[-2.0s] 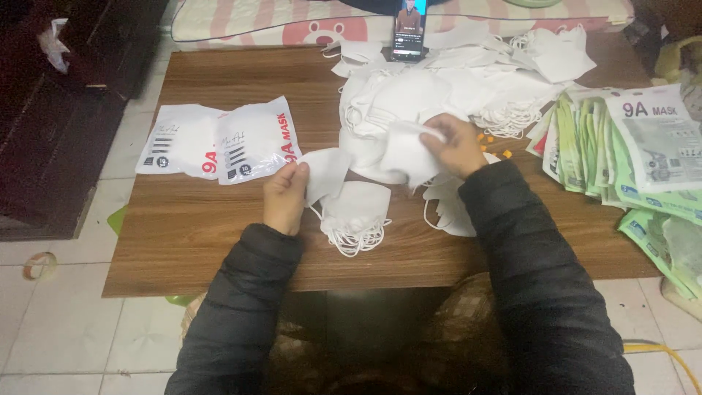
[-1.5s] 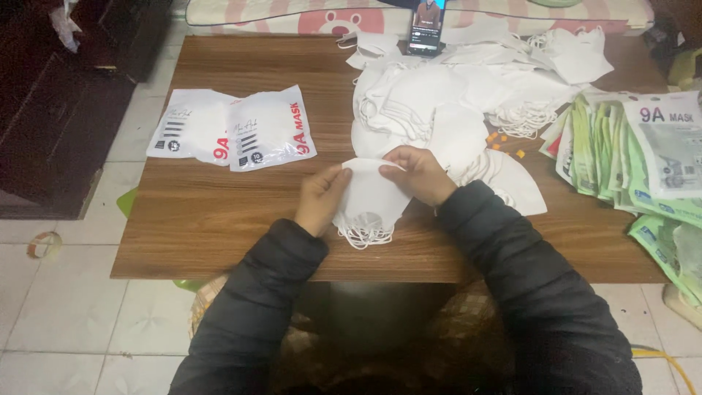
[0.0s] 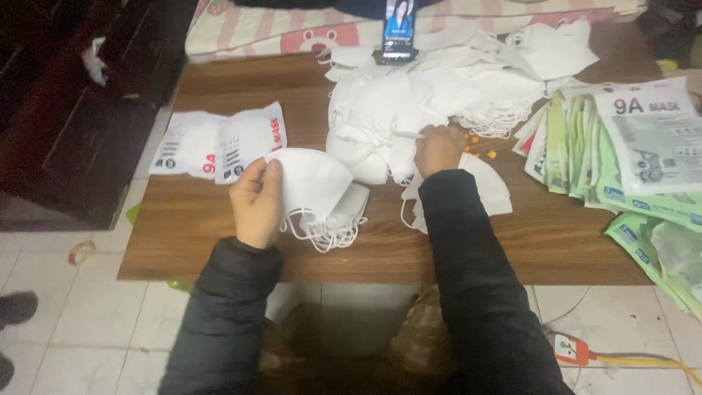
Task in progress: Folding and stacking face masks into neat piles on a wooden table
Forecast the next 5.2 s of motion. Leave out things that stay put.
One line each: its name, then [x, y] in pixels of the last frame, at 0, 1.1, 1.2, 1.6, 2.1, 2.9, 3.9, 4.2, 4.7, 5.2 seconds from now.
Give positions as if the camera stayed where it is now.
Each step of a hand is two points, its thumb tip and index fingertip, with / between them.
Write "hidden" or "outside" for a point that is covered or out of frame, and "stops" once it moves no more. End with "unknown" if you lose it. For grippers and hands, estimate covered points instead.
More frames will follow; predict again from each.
bunch of folded white masks: [311, 182] [318, 188] [322, 189] [303, 171] [289, 165] [325, 189] [265, 152] [271, 156] [290, 169] [297, 172]
white folded mask: [409, 151] [308, 182] [312, 182] hidden hidden hidden hidden hidden hidden hidden
white folded mask: hidden hidden [396, 130] [408, 136] [380, 142] [320, 181] hidden hidden hidden hidden
white folded mask: hidden hidden hidden hidden hidden hidden [382, 81] [413, 127] [410, 149] [417, 154]
left hand: [272, 163]/[277, 159] [306, 170]/[311, 160] [308, 170]/[313, 160] [278, 159]/[283, 151] [271, 156]/[274, 148] [309, 173]/[312, 164] [237, 146]/[238, 139] [244, 149]/[247, 143] [265, 155]/[266, 149] [273, 157]/[274, 153]
right hand: [419, 140]/[423, 132] [321, 175]/[324, 170] [325, 173]/[328, 167] [409, 133]/[424, 101] [400, 134]/[401, 129] [333, 173]/[339, 167] [372, 101]/[402, 49] [407, 128]/[437, 101] [415, 160]/[434, 117] [431, 147]/[440, 136]

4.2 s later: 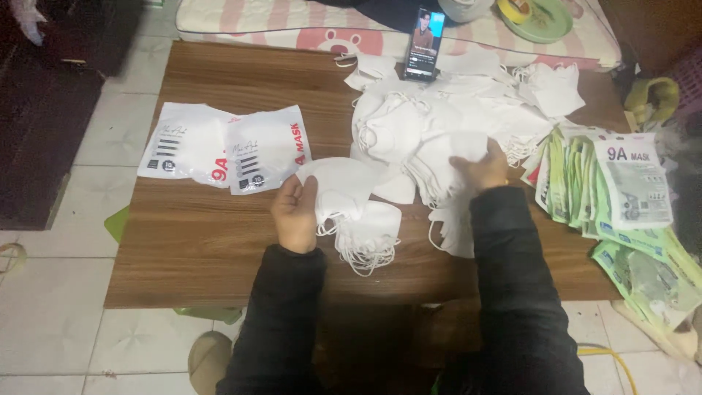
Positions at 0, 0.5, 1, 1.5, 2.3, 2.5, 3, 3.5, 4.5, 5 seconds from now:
bunch of folded white masks: [338, 187] [356, 200] [359, 202] [355, 203] [372, 211] [373, 210] [363, 206] stops
white folded mask: [452, 159] [443, 178] [443, 180] [395, 202] [375, 211] [376, 210] hidden hidden hidden hidden
left hand: [310, 177]/[311, 170] [332, 185]/[331, 178] [336, 186]/[335, 181] [338, 192]/[338, 185] [351, 195]/[344, 172] [364, 204]/[367, 188] [345, 199]/[354, 190] stops
right hand: [448, 160]/[476, 137] [447, 188]/[471, 151] [458, 176]/[467, 166] [410, 184]/[413, 177] [388, 195]/[391, 193] [388, 195]/[391, 192] [441, 192]/[448, 174] [444, 198]/[460, 174] [452, 189]/[469, 165] [433, 193]/[444, 161]

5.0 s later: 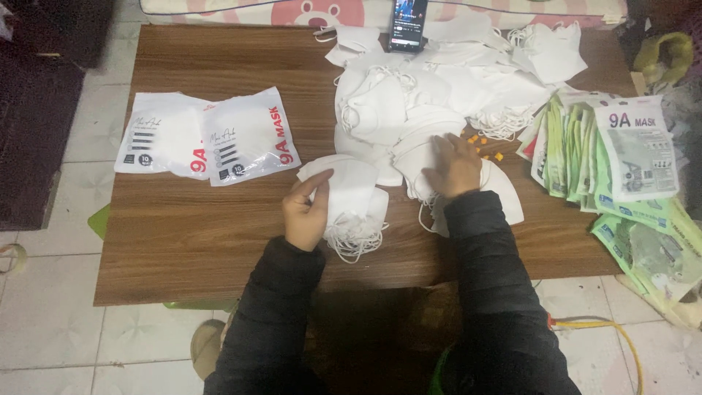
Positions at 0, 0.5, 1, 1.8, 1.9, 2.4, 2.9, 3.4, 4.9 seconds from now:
bunch of folded white masks: [342, 185] [343, 185] [342, 184] [344, 189] [318, 178] [302, 171] [314, 177] [331, 185] [300, 174]
stack of white masks with ear loops: [360, 223] [360, 223] [360, 223] [360, 223] [360, 223] [349, 227] [436, 167] [433, 159] [423, 160]
white folded mask: [422, 161] [422, 160] [399, 172] [349, 188] hidden hidden hidden hidden hidden
left hand: [324, 181]/[330, 170] [324, 183]/[330, 171] [328, 180]/[330, 170] [324, 176]/[326, 171] [291, 167]/[293, 161] [270, 164]/[273, 154] [283, 164]/[287, 155] [304, 167]/[308, 163] [271, 160]/[276, 157]
right hand: [424, 170]/[434, 136] [429, 165]/[438, 142] [421, 155]/[425, 148] [379, 175]/[380, 171] [381, 176]/[382, 170] [350, 226]/[354, 194] [438, 162]/[448, 130] [439, 157]/[450, 131] [439, 128]/[447, 120]

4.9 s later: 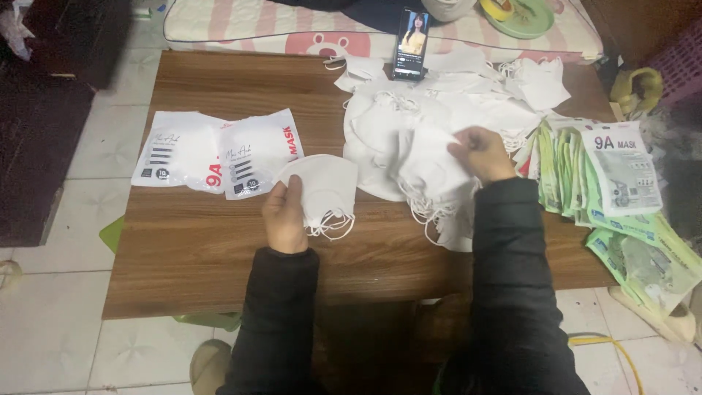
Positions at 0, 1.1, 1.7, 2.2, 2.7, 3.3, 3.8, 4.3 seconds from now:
bunch of folded white masks: [322, 187] [350, 199] [352, 201] [351, 200] [365, 212] [369, 216] [364, 208] [363, 207]
white folded mask: [434, 156] [429, 176] [429, 175] [411, 195] [382, 219] [379, 224] hidden hidden
left hand: [296, 173]/[300, 170] [329, 182]/[335, 182] [332, 184]/[337, 182] [336, 187]/[341, 186] [359, 194]/[364, 196] [366, 197]/[372, 198] [345, 186]/[354, 189] [346, 187]/[353, 188]
right hand: [445, 147]/[453, 140] [435, 178]/[446, 160] [440, 174]/[447, 159] [420, 175]/[423, 165] [379, 199]/[382, 191] [373, 200]/[376, 193] [435, 176]/[449, 159] [442, 175]/[449, 159]

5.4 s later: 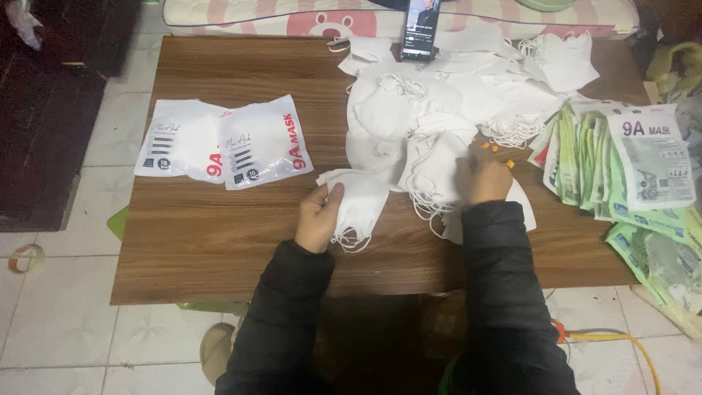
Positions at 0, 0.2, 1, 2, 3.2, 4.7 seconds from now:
white folded mask: [434, 165] [438, 165] [439, 165] [441, 162] [377, 216] hidden
white folded mask: hidden hidden hidden hidden [449, 162] [434, 161]
left hand: [337, 182]/[345, 181] [339, 182]/[346, 183] [339, 183]/[347, 183] [341, 183]/[347, 182] [350, 187]/[358, 189] [344, 186]/[350, 186]
right hand: [460, 161]/[470, 154] [461, 162]/[472, 151] [462, 163]/[472, 152] [469, 146]/[478, 144] [384, 187]/[384, 180] [461, 148]/[469, 140]

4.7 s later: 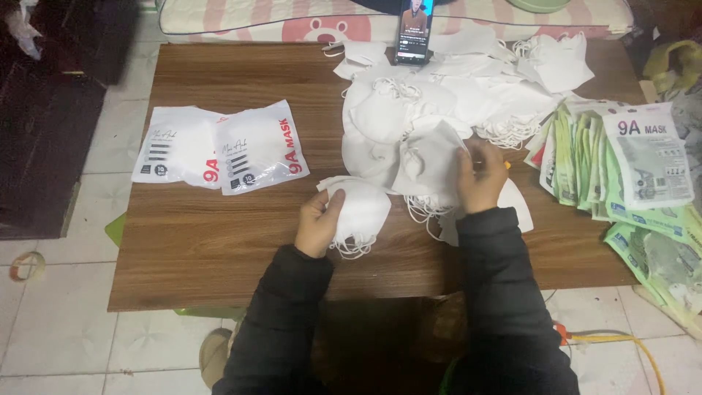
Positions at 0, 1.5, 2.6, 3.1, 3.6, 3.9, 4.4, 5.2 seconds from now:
bunch of folded white masks: [358, 208] [365, 248] [353, 260] [361, 232] [352, 228] [347, 232] [343, 234] [345, 237]
left hand: [341, 188]/[348, 188] [319, 236]/[334, 225] [328, 222]/[344, 234] [356, 216]/[335, 178] [331, 187]/[327, 185] [326, 192]/[333, 197] [325, 193]/[358, 204] [328, 201]/[359, 209]
right hand: [458, 149]/[465, 141] [380, 263]/[375, 257] [369, 254]/[364, 230] [365, 229]/[364, 213] [345, 222]/[353, 212] [358, 231]/[357, 214] [367, 223]/[359, 212] [362, 231]/[358, 212]

